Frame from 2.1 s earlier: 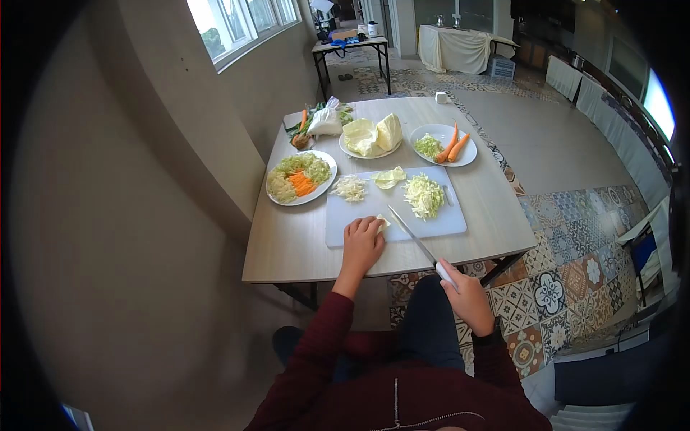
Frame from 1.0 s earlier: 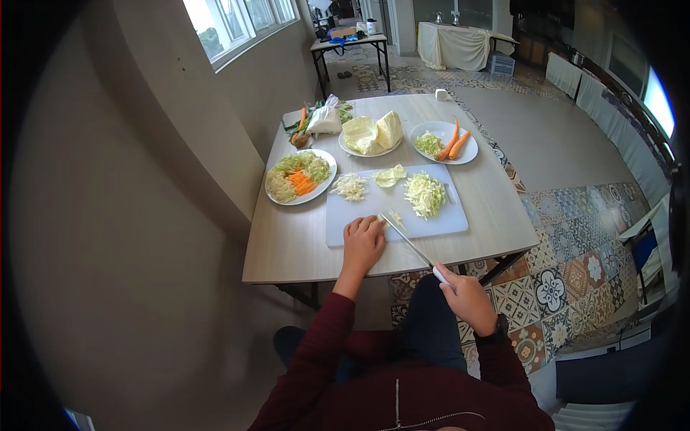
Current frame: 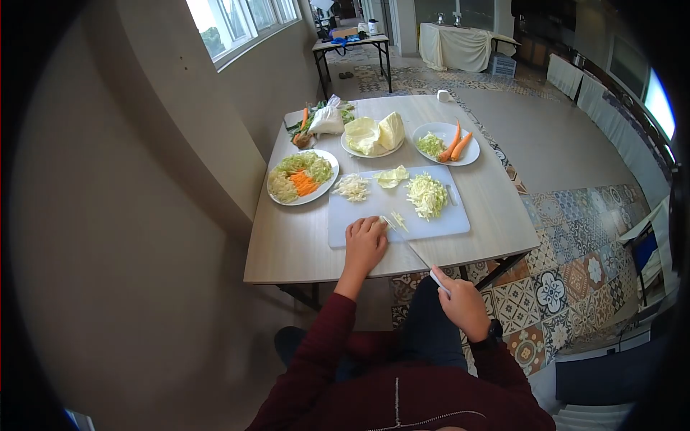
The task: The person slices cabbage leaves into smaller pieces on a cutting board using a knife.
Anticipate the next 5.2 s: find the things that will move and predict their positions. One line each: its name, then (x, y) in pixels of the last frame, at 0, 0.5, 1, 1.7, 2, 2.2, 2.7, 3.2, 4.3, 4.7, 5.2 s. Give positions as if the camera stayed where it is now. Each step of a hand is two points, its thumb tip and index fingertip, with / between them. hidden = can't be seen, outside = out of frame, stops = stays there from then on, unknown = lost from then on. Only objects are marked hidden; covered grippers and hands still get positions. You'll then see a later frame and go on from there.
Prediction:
right hand: (441, 290)/(433, 267) (448, 292)/(442, 267) (445, 293)/(441, 267) (442, 290)/(440, 263) (443, 289)/(441, 263) (441, 288)/(441, 263) (437, 289)/(435, 266) (442, 288)/(438, 266) (427, 280)/(424, 257) stops

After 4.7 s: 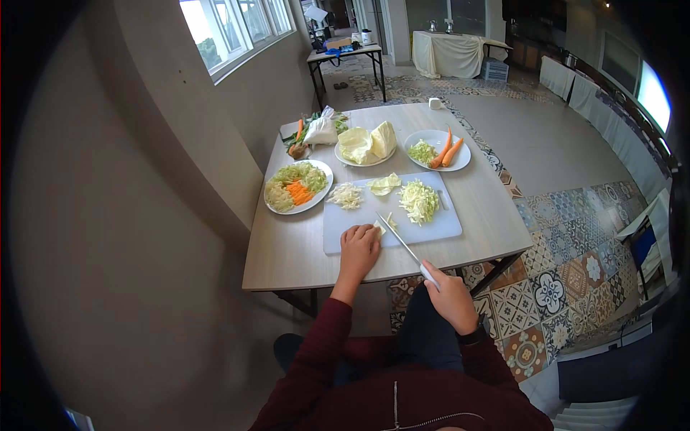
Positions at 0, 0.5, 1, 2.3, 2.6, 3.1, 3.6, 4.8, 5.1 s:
right hand: (426, 282)/(425, 261) (423, 282)/(421, 259) (427, 289)/(424, 266) (432, 295)/(428, 272) (432, 291)/(429, 268) (434, 292)/(432, 269) (432, 292)/(429, 269) (418, 285)/(416, 263) (432, 301)/(430, 277)

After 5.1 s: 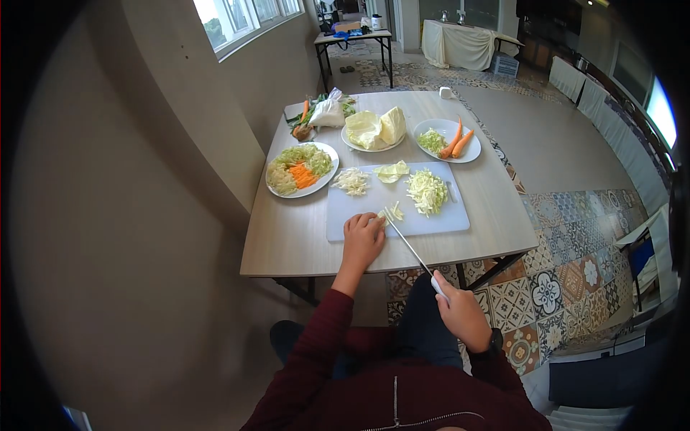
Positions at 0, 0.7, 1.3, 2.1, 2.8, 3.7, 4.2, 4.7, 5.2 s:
right hand: (438, 297)/(437, 272) (433, 297)/(433, 270) (429, 296)/(427, 268) (431, 293)/(431, 266) (436, 288)/(433, 266) (430, 292)/(427, 265) (434, 285)/(425, 262) (434, 291)/(429, 265) (437, 284)/(439, 260)

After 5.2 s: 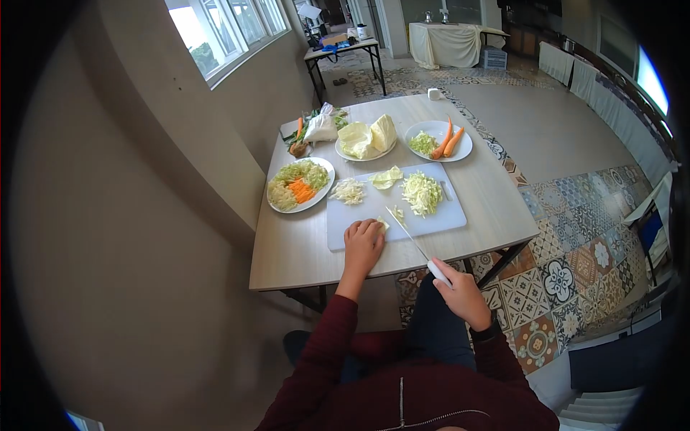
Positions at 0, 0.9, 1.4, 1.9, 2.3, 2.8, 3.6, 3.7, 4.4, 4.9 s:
white-handled kitchen knife: (419, 248) (415, 255) (407, 242) (415, 256) (410, 252) (413, 255) (406, 240) (407, 241) (407, 240) (415, 241)
right hand: (436, 281)/(436, 258) (433, 286)/(429, 263) (428, 271)/(423, 252) (434, 287)/(430, 263) (431, 285)/(428, 261) (427, 280)/(424, 266) (424, 269)/(425, 252) (424, 269)/(426, 251) (425, 266)/(428, 250) (433, 267)/(431, 251)

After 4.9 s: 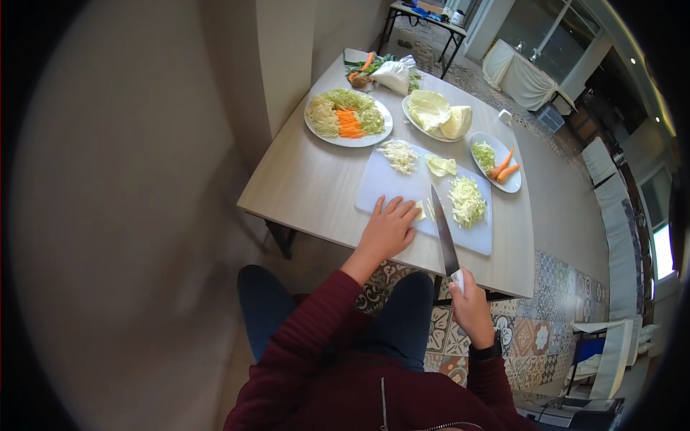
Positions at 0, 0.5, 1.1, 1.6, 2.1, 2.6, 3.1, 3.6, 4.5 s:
white-handled kitchen knife: (448, 248) (455, 253) (441, 251) (432, 261) (434, 245) (439, 270) (441, 252) (445, 258) (440, 261)
right hand: (453, 284)/(457, 266) (456, 289)/(466, 270) (440, 295)/(452, 272) (427, 304)/(445, 277) (434, 282)/(439, 273) (441, 314)/(446, 299) (438, 292)/(444, 287) (440, 296)/(449, 291) (440, 299)/(444, 295)

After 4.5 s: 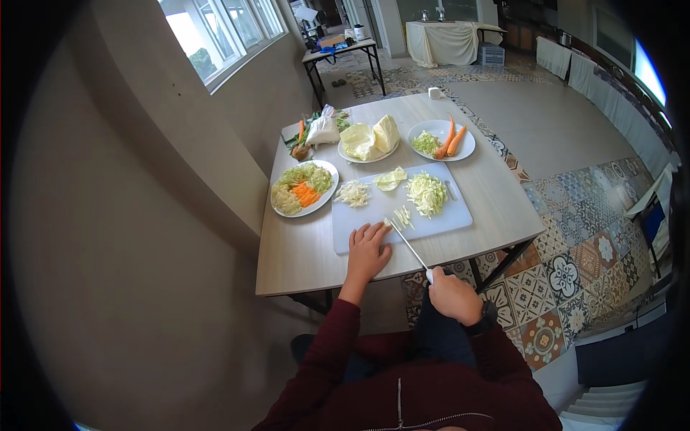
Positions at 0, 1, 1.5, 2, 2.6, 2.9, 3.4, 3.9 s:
white-handled kitchen knife: (417, 256) (420, 263) (424, 255) (428, 244) (421, 254) (420, 252) (405, 240) (419, 259)
right hand: (435, 286)/(440, 282) (431, 289)/(436, 288) (442, 285)/(444, 257) (448, 279)/(446, 252) (440, 287)/(436, 261) (440, 281)/(436, 258) (427, 273)/(420, 250) (437, 295)/(434, 269)

